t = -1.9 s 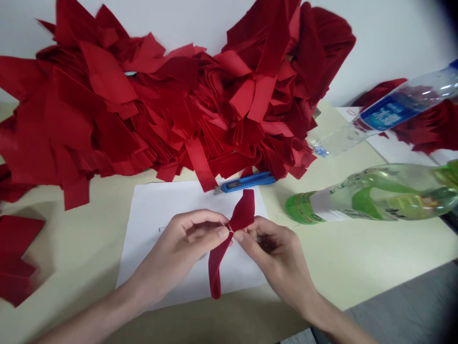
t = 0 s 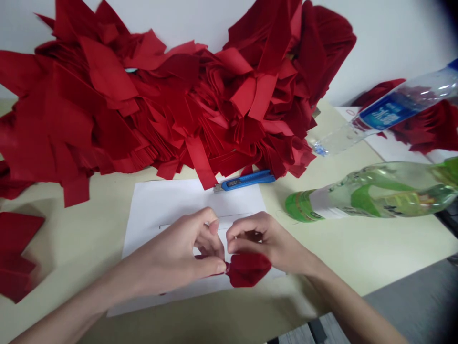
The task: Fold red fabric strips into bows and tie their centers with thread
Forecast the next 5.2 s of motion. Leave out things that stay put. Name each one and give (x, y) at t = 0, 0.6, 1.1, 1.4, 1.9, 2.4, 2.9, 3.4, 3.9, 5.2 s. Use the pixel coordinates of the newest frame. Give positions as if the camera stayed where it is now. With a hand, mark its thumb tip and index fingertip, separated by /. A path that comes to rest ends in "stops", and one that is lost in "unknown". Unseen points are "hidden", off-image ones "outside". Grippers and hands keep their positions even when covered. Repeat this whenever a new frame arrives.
red fabric bow: (229, 269) (221, 222) (226, 253) (217, 216) (220, 242) (225, 249) (215, 211) (221, 218) (219, 209) (221, 211)
thin light thread: (228, 266) (222, 224) (219, 243) (219, 221) (214, 233) (226, 248) (217, 213) (216, 224) (219, 209) (222, 210)
left hand: (224, 261)/(214, 242) (219, 216)/(196, 207) (219, 240)/(209, 230) (216, 210)/(195, 204) (213, 233)/(205, 224) (226, 245)/(201, 225) (215, 207)/(193, 202) (215, 224)/(205, 219) (209, 213)/(200, 219) (219, 206)/(207, 207)
right hand: (227, 244)/(230, 251) (226, 230)/(230, 243) (220, 239)/(223, 249) (224, 225)/(223, 232) (219, 231)/(223, 241) (228, 234)/(234, 240) (225, 222)/(224, 228) (226, 233)/(229, 246) (234, 238)/(235, 231) (231, 216)/(230, 219)

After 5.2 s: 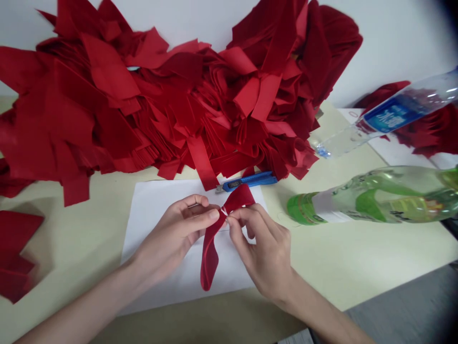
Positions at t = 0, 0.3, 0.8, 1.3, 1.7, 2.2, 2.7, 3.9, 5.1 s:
thin light thread: (224, 212) (223, 212) (222, 214) (222, 210) (225, 216) (225, 219) (225, 220) (224, 222) (224, 217)
left hand: (221, 209)/(209, 209) (221, 209)/(221, 211) (224, 216)/(224, 213) (223, 211)/(229, 214) (224, 215)/(229, 226) (226, 215)/(227, 231) (226, 216)/(227, 230) (225, 218)/(229, 222) (223, 212)/(224, 224)
right hand: (233, 219)/(232, 222) (230, 213)/(228, 221) (227, 212)/(224, 216) (232, 209)/(232, 213) (231, 223)/(244, 222) (233, 226)/(245, 227) (234, 224)/(244, 226) (234, 223)/(231, 223) (231, 223)/(240, 219)

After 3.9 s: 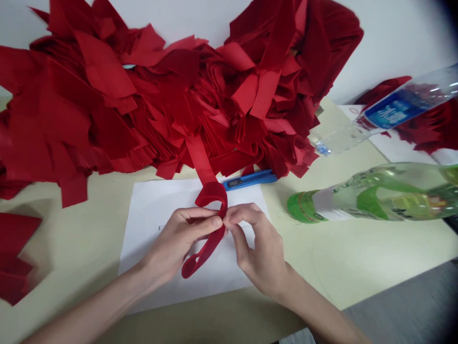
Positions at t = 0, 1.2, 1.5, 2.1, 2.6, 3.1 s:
red fabric bow: (222, 221) (221, 217) (226, 230) (210, 235) (212, 222) (214, 225)
thin light thread: (223, 222) (223, 216) (229, 230) (210, 235) (212, 222) (214, 225)
left hand: (224, 217)/(228, 221) (222, 211)/(223, 223) (229, 222)/(237, 231) (191, 244)/(200, 240) (172, 225)/(172, 221) (170, 222)/(165, 229)
right hand: (233, 223)/(230, 222) (231, 223)/(239, 218) (248, 197)/(242, 190) (249, 229)/(253, 224) (249, 212)/(255, 214) (253, 206)/(256, 214)

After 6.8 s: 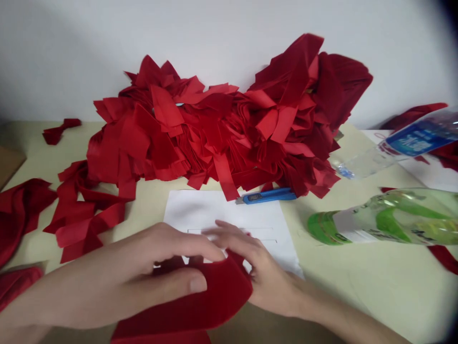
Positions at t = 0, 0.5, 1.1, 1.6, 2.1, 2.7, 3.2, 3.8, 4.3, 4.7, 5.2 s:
red fabric strip: (204, 301) (227, 234) (241, 238) (223, 236) (223, 239) (219, 231) (224, 250) (222, 219) (234, 216) (233, 217) (229, 220)
left hand: (192, 271)/(212, 255) (162, 220)/(161, 219) (182, 210)/(184, 210) (214, 226)/(225, 228) (209, 220)/(220, 221) (212, 219)/(223, 220) (213, 245)/(229, 237) (179, 210)/(190, 204) (196, 215)/(206, 209) (193, 216)/(203, 209) (186, 215)/(190, 215)
right hand: (217, 278)/(205, 239) (311, 246)/(302, 240) (314, 273)/(300, 282) (230, 232)/(232, 249) (232, 234)/(216, 235) (225, 230)/(240, 245) (234, 269)/(239, 260) (271, 221)/(265, 210) (283, 203)/(282, 206) (280, 207)/(286, 211) (272, 211)/(280, 218)

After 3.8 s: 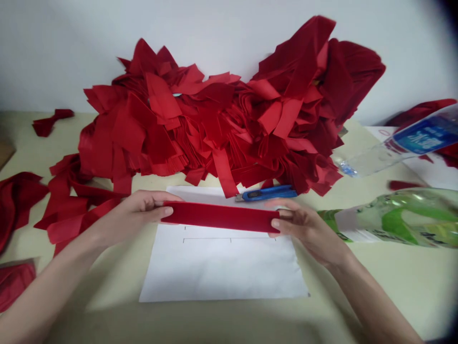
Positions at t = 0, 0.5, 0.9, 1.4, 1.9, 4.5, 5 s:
red fabric strip: (220, 217) (233, 213) (231, 215) (227, 218) (223, 217) (231, 236) (236, 236)
left hand: (176, 208)/(187, 201) (193, 213)/(204, 207) (190, 214)/(201, 207) (183, 213)/(188, 212) (181, 212)/(185, 215) (160, 233)/(153, 234) (212, 225)/(204, 237)
right hand: (271, 220)/(265, 208) (285, 201)/(283, 203) (281, 205)/(287, 209) (273, 209)/(280, 217) (269, 213)/(275, 223) (305, 230)/(309, 229) (278, 239)/(281, 239)

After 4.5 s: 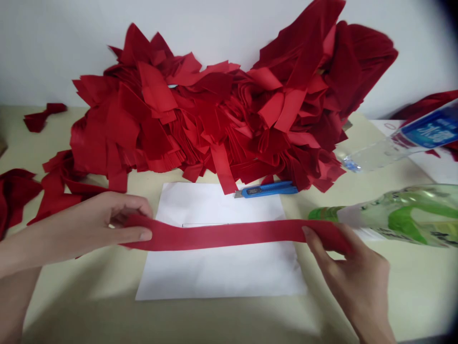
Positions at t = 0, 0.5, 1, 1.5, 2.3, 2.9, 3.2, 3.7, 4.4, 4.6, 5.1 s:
left hand: (155, 231)/(148, 233) (209, 223)/(201, 236) (210, 252)/(219, 247) (210, 247)/(210, 241) (225, 264)/(222, 248) (228, 267)/(227, 243) (213, 266)/(225, 245) (203, 259)/(224, 244) (204, 256)/(221, 243) (201, 255)/(219, 242) (196, 252)/(218, 239)
right hand: (306, 228)/(310, 227) (277, 237)/(281, 237) (275, 236)/(278, 234) (271, 237)/(275, 234) (252, 244)/(249, 244) (261, 240)/(256, 238) (289, 226)/(284, 216) (274, 230)/(276, 222) (269, 230)/(275, 227) (272, 233)/(274, 225) (253, 248)/(251, 235)

